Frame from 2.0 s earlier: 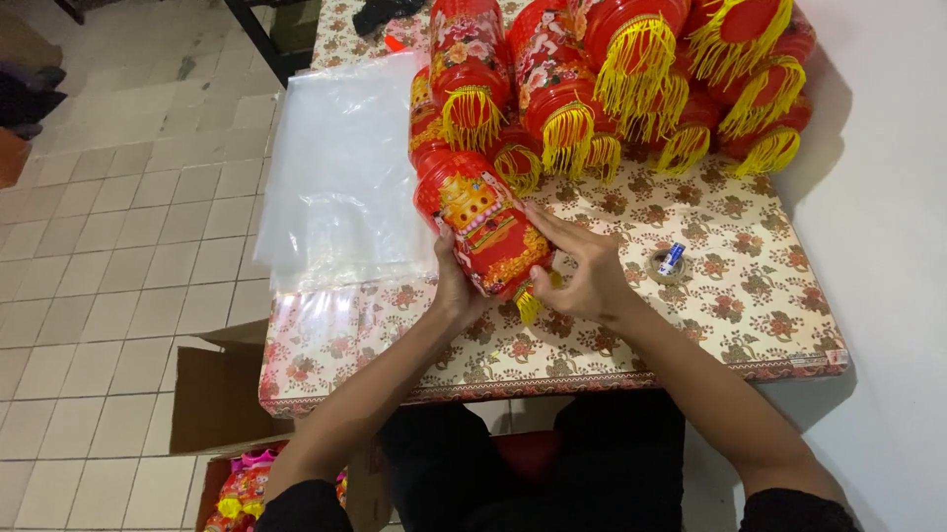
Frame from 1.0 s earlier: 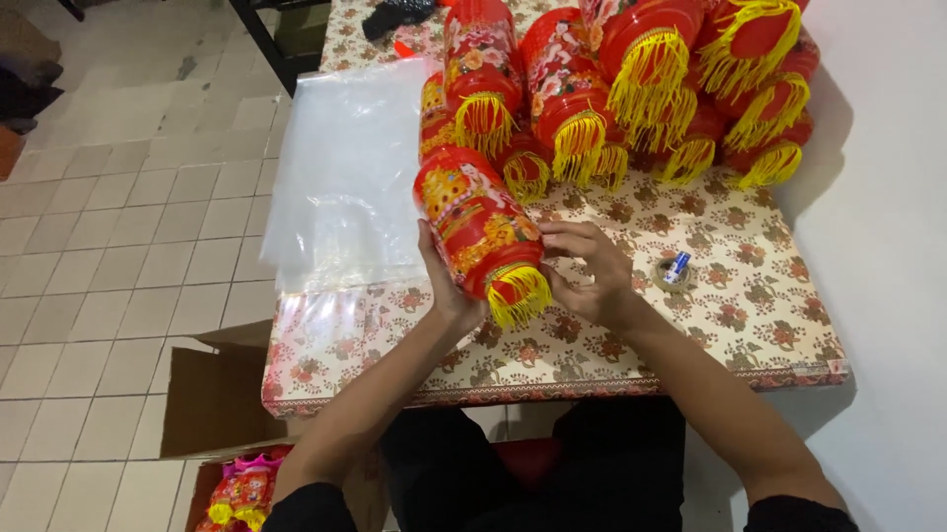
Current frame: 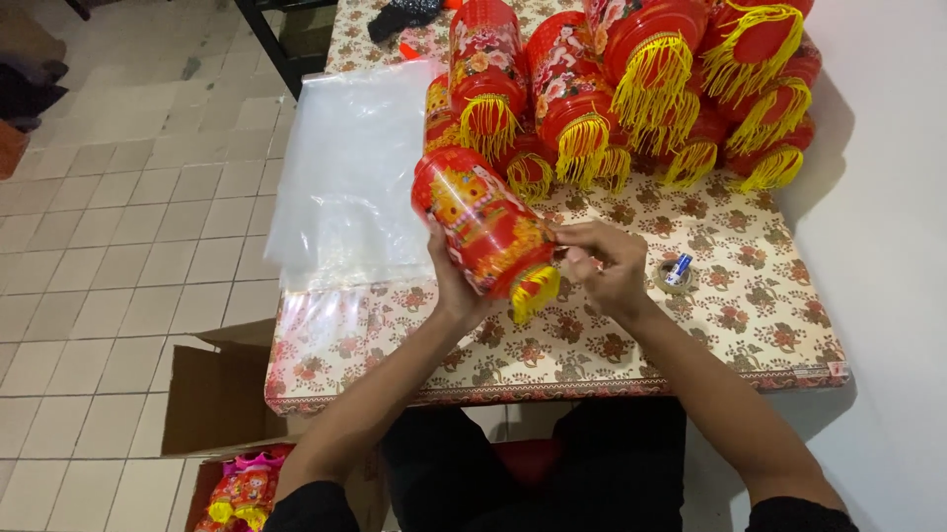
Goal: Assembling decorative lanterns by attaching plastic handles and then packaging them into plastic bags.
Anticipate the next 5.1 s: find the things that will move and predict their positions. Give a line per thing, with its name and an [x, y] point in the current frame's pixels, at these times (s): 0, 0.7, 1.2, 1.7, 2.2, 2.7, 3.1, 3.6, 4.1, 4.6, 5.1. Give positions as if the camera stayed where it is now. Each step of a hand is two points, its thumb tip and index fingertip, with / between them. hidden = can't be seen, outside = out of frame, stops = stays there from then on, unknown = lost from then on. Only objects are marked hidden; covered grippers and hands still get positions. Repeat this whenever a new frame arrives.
red lantern with yellow tassel and handle: [482, 223] [569, 170] [608, 172] [591, 168] [589, 169] [519, 184] [407, 242] [235, 292] [207, 318] [238, 324] [540, 305]
clear plastic bag: [360, 173] [360, 173] [360, 173] [360, 173] [360, 173] [360, 173] [360, 173] [360, 173] [351, 182] [395, 276] [397, 320]
left hand: [430, 211]/[496, 198] [495, 242]/[482, 239] [533, 251]/[500, 197] [468, 218]/[479, 192] [456, 210]/[486, 205] [459, 210]/[449, 174] [418, 289]/[385, 241] [221, 329]/[226, 297] [187, 359]/[194, 323] [162, 383]/[237, 317] [520, 332]/[524, 286]
right hand: [570, 247]/[562, 241] [618, 241]/[610, 164] [676, 201]/[624, 169] [684, 188]/[625, 197] [672, 179]/[613, 167] [572, 237]/[560, 183] [489, 294]/[462, 230] [386, 270]/[384, 253] [394, 256]/[391, 258] [512, 255]/[504, 263] [647, 306]/[592, 256]

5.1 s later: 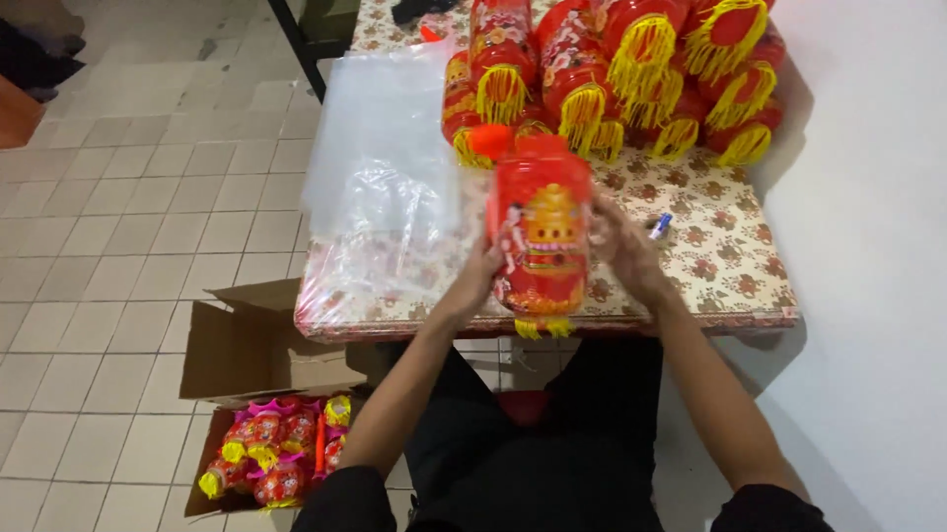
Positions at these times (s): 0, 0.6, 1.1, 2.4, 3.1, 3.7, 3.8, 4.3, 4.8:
red lantern with yellow tassel and handle: [540, 229] [645, 242] [692, 222] [576, 288] [582, 280] [533, 254] [529, 254] [456, 238] [429, 254]
clear plastic bag: [422, 236] [442, 244] [435, 244] [448, 252] [451, 248] [475, 266] [475, 270] [471, 257] [473, 266]
left hand: [523, 242]/[526, 219] [580, 241]/[560, 228] [548, 250]/[546, 245] [573, 296]/[557, 228] [565, 279]/[567, 240] [581, 285]/[586, 238] [539, 271]/[535, 223] [510, 254]/[508, 233] [472, 297]/[454, 253]
right hand: [626, 225]/[584, 192] [718, 208]/[652, 171] [766, 203]/[713, 168] [544, 249]/[537, 212] [612, 337]/[617, 242] [560, 305]/[566, 226] [563, 304]/[565, 225] [510, 294]/[511, 210] [457, 320]/[468, 233]

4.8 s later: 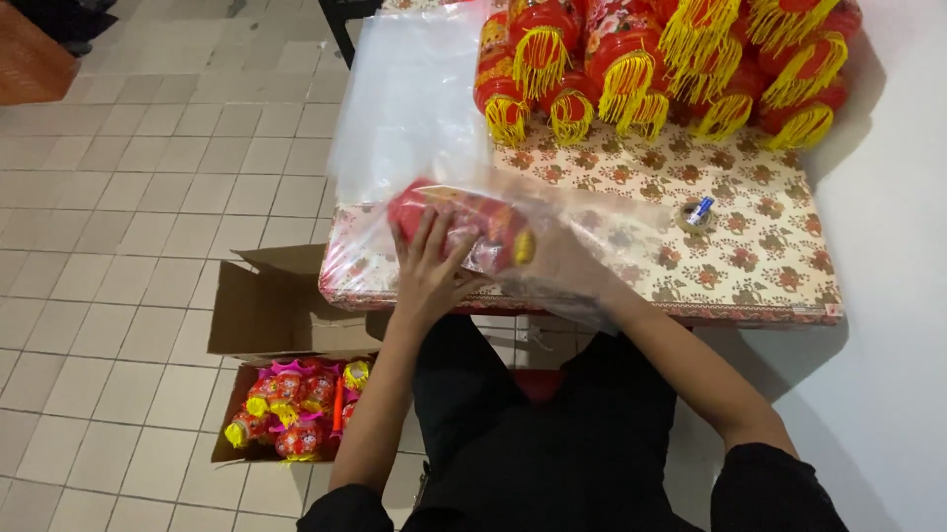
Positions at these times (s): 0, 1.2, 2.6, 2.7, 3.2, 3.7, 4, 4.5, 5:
red lantern with yellow tassel and handle: [456, 229] [468, 241] [524, 246] [524, 251] [535, 218] [506, 238] [510, 233] [520, 214] [539, 211]
clear plastic bag: [500, 244] [530, 216] [573, 213] [574, 215] [576, 187] [540, 202] [540, 202] [569, 183] [581, 182]
left hand: [497, 277]/[482, 230] [390, 216]/[390, 185] [450, 214]/[445, 197] [448, 209]/[444, 198] [405, 180]/[419, 177] [381, 192]/[404, 207] [381, 194]/[401, 203] [352, 190]/[381, 190] [370, 181]/[398, 190]
right hand: [481, 300]/[497, 209] [632, 157]/[627, 143] [747, 136]/[714, 151] [746, 131]/[711, 147] [767, 110]/[736, 123] [801, 228]/[693, 132] [672, 168]/[676, 166] [748, 116]/[744, 127] [761, 116]/[747, 116]

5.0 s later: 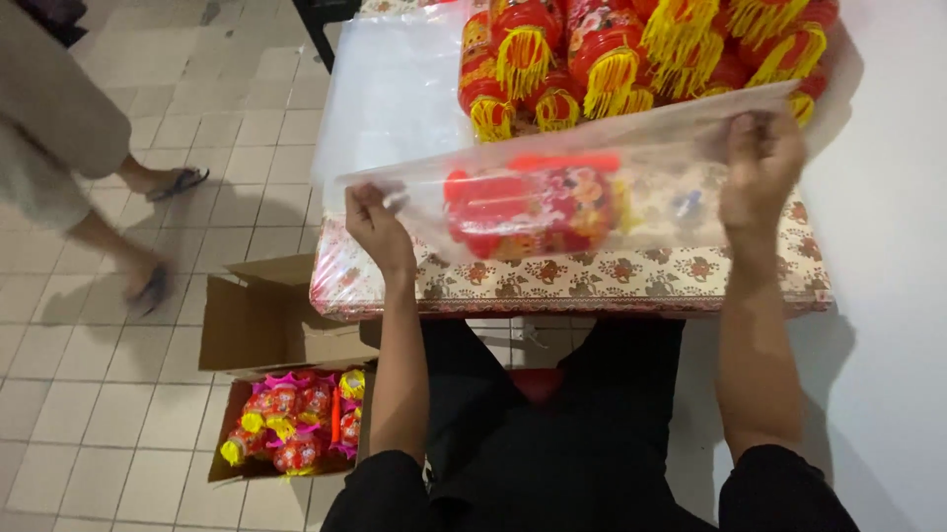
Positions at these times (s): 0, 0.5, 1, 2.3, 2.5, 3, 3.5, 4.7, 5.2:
red lantern with yellow tassel and handle: [530, 211] [535, 225] [534, 231] [536, 234] [544, 235] [545, 236] [543, 224] [605, 204] [590, 224]
clear plastic bag: [570, 180] [559, 190] [558, 199] [561, 228] [567, 228] [581, 228] [564, 219] [684, 129] [664, 152]
left hand: [358, 187]/[386, 195] [393, 171]/[408, 172] [428, 199]/[429, 181] [402, 199]/[415, 205] [462, 206]/[453, 148] [526, 255]/[541, 219] [543, 251]/[540, 208] [564, 290]/[527, 138] [565, 275]/[546, 170]
right hand: [746, 109]/[732, 109] [712, 137]/[697, 152] [669, 198]/[679, 179] [693, 214]/[708, 229] [690, 211]/[709, 225] [781, 177]/[769, 137] [562, 253]/[558, 200] [595, 244]/[629, 167] [580, 254]/[574, 227]

